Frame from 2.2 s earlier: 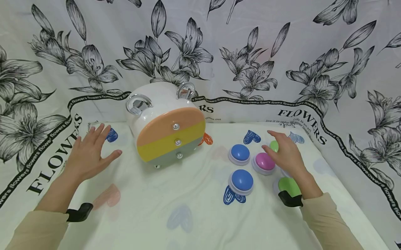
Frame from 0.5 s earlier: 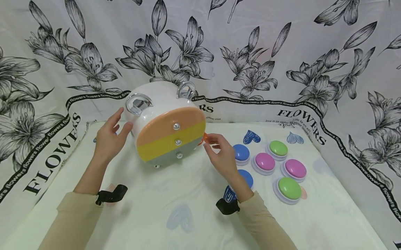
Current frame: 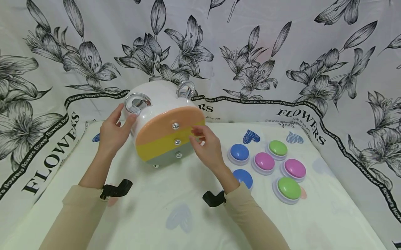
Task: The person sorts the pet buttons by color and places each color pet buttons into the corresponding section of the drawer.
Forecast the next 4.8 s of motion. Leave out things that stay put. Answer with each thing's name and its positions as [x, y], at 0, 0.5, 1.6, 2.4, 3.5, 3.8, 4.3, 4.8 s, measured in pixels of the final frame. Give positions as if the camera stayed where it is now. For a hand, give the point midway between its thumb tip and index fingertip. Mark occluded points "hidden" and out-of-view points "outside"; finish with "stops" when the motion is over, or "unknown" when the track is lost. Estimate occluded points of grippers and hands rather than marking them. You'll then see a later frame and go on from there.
orange drawer with silver knob: [170, 122] [170, 122] [169, 122] [172, 127] [175, 133] [176, 134] [178, 138] [179, 141]
right hand: [187, 133] [171, 126] [170, 126] [174, 130] [182, 142] [184, 144] [187, 150] [190, 155]

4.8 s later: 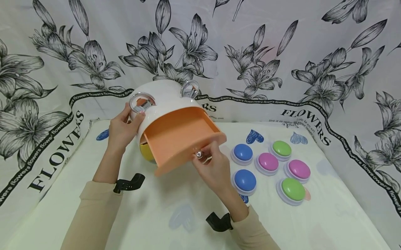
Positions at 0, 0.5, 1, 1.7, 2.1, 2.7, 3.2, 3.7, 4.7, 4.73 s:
blue pet button: [244, 181] [244, 181] [244, 181] [244, 181] [244, 181] [244, 181] [244, 181] [245, 182] [252, 157] [252, 156]
right hand: [194, 155] [197, 160] [196, 162] [204, 165] [227, 163] [236, 172] [240, 179] [240, 179] [249, 154] [249, 154]

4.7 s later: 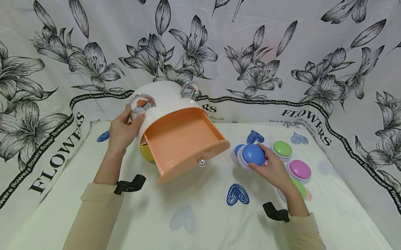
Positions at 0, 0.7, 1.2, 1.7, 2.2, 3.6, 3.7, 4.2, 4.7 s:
blue pet button: [253, 156] [250, 137] [240, 124] [224, 120] [202, 120] [169, 137] [168, 138] [166, 142] [168, 142]
right hand: [249, 154] [247, 135] [236, 122] [220, 118] [198, 119] [162, 136] [162, 137] [159, 141] [161, 142]

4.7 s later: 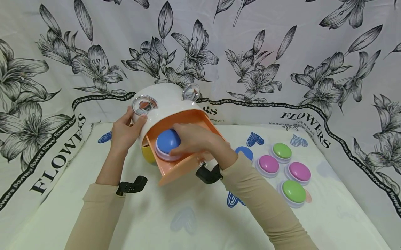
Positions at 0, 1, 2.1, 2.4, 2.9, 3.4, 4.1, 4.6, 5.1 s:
blue pet button: [245, 154] [245, 154] [245, 154] [245, 154] [245, 154] [243, 155] [243, 152] [246, 142] [247, 130]
right hand: [163, 143] [180, 124] [234, 131] [236, 140] [238, 148] [239, 152] [240, 149] [241, 139] [240, 126]

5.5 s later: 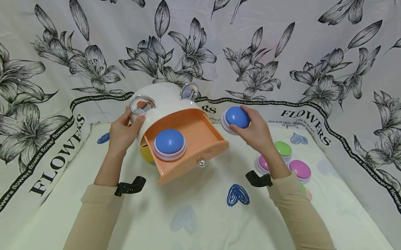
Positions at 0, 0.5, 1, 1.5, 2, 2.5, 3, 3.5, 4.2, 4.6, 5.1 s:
blue pet button: [236, 119] [219, 116] [205, 122] [198, 126] [195, 127] stops
right hand: [232, 116] [214, 114] [200, 119] [192, 124] [188, 125] [186, 124] [186, 125] [187, 124] [196, 121] [207, 132] [215, 153]

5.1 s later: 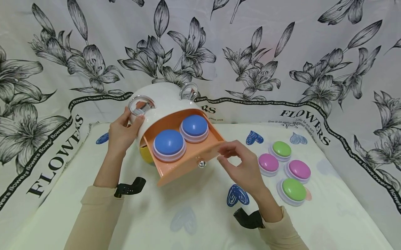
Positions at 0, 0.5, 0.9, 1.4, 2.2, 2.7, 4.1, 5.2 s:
orange drawer with silver knob: [185, 145] [185, 145] [185, 145] [185, 145] [182, 141] [178, 136] [173, 125] [173, 124]
right hand: [215, 153] [200, 166] [197, 165] [196, 164] [191, 153] [184, 142] [173, 127] [175, 133]

